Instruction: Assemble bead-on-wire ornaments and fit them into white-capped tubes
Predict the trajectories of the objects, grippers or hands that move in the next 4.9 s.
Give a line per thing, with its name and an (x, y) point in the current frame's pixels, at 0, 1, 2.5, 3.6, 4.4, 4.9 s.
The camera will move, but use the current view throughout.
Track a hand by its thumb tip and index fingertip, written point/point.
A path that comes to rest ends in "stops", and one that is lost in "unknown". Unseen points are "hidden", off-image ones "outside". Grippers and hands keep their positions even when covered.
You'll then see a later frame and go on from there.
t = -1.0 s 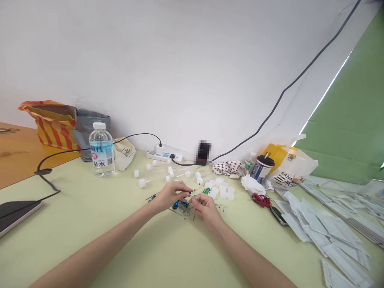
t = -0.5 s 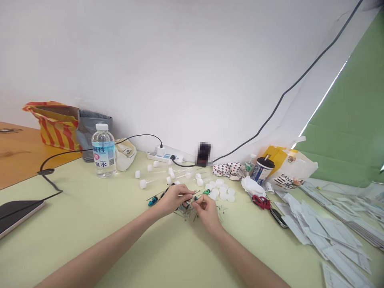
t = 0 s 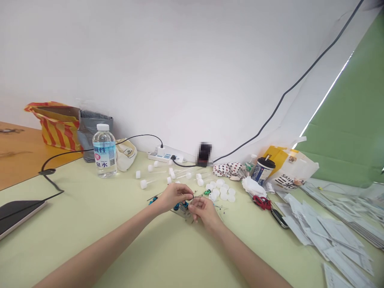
blue bead wire ornament: (185, 206) (185, 206) (182, 201) (190, 197) (187, 193) (188, 196)
left hand: (193, 197)/(193, 197) (189, 200)/(194, 195) (185, 206)/(186, 203) (189, 196)/(183, 180) (192, 198)/(192, 194) (192, 202)/(192, 196)

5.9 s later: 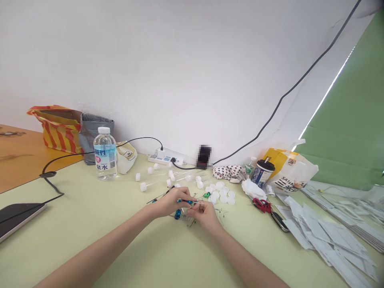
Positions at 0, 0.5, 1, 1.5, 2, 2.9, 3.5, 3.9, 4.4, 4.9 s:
green bead wire ornament: (206, 195) (206, 195) (206, 195) (206, 195) (206, 195) hidden hidden (191, 194) (187, 191) (187, 192)
left hand: (192, 206)/(199, 202) (191, 202)/(199, 201) (192, 203)/(201, 203) (190, 203)/(198, 202) (189, 203)/(197, 203) (184, 195)/(184, 198) (184, 186)/(185, 190) (193, 200)/(192, 192) (188, 194)/(190, 192) (188, 195)/(190, 192)
right hand: (187, 211)/(192, 213) (190, 209)/(190, 212) (188, 211)/(195, 214) (189, 210)/(190, 211) (189, 209)/(195, 210) (205, 193)/(205, 196) (205, 191)/(203, 192) (189, 191)/(189, 194) (191, 191)/(191, 196) (189, 195)/(189, 199)

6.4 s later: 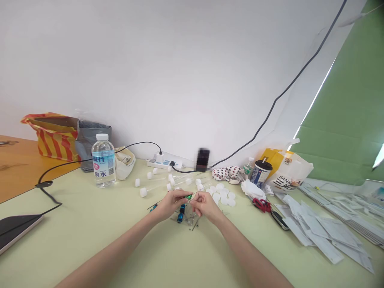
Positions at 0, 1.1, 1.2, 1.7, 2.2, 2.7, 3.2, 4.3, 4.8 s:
blue bead wire ornament: (198, 205) (198, 205) (198, 205) (198, 205) (198, 205) (198, 205) (195, 205) (187, 193) (188, 192)
left hand: (189, 200)/(194, 195) (189, 200)/(195, 196) (189, 200)/(195, 196) (187, 199)/(193, 196) (186, 200)/(194, 197) (181, 199)/(188, 196) (187, 202)/(188, 199) (188, 192)/(193, 196) (189, 192)/(193, 197)
right hand: (189, 201)/(195, 204) (189, 206)/(194, 207) (189, 206)/(194, 208) (189, 205)/(189, 206) (190, 206)/(193, 204) (201, 208)/(200, 202) (200, 206)/(198, 204) (194, 194)/(191, 195) (193, 194)/(190, 195)

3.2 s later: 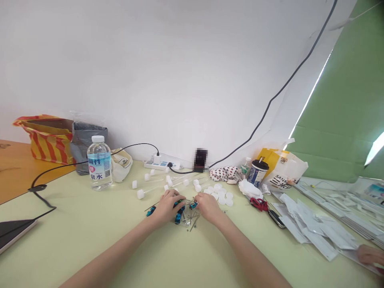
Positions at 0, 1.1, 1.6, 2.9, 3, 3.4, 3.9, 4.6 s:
blue bead wire ornament: (193, 206) (185, 193) (186, 193) (188, 199) (188, 200) (187, 200) stops
left hand: (184, 203)/(186, 200) (186, 193)/(190, 197) (186, 193)/(191, 198) (188, 200)/(189, 207) (187, 201)/(189, 207) (187, 201)/(188, 208) (187, 201)/(187, 209) (186, 202)/(188, 201)
right hand: (198, 207)/(196, 205) (191, 195)/(189, 195) (190, 194)/(188, 196) (187, 207)/(196, 207) (186, 207)/(195, 207) (187, 207)/(191, 208) (187, 205)/(189, 207) (188, 207)/(189, 204)

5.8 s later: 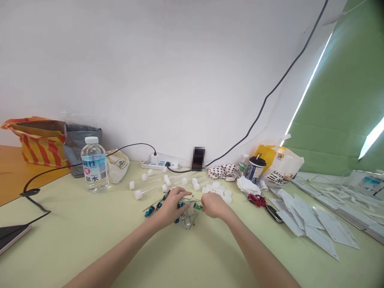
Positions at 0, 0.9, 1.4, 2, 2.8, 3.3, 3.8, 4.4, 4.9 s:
green bead wire ornament: (198, 207) (187, 196) (187, 196) (189, 198) (187, 199) (186, 198) hidden hidden hidden
blue bead wire ornament: hidden hidden hidden hidden hidden hidden hidden (198, 203) (186, 192)
left hand: (188, 203)/(192, 196) (192, 200)/(192, 205) (190, 201)/(189, 207) (190, 200)/(192, 203) (188, 200)/(189, 206) (186, 200)/(187, 207) (182, 200)/(189, 195) (190, 200)/(192, 200) (188, 196)/(191, 191)
right hand: (207, 210)/(204, 209) (192, 198)/(191, 204) (191, 198)/(193, 203) (190, 206)/(195, 205) (186, 207)/(192, 204) (186, 205)/(188, 204) (198, 204)/(197, 201) (204, 203)/(199, 203) (193, 191)/(192, 195)

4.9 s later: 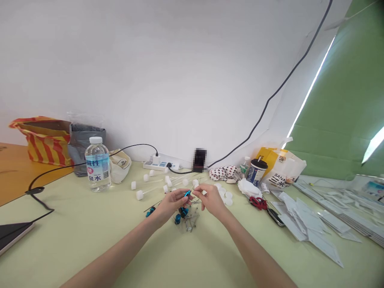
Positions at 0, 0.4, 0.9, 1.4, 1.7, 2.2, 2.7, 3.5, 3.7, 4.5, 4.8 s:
right hand: (194, 193)/(193, 197) (193, 196)/(190, 201) (191, 198)/(192, 203) (190, 199)/(189, 204) (189, 198)/(189, 205) (193, 198)/(189, 202) (192, 201)/(190, 206) (187, 204)/(190, 204) (187, 206)/(192, 204) (187, 206)/(193, 205) (191, 206)/(192, 202)

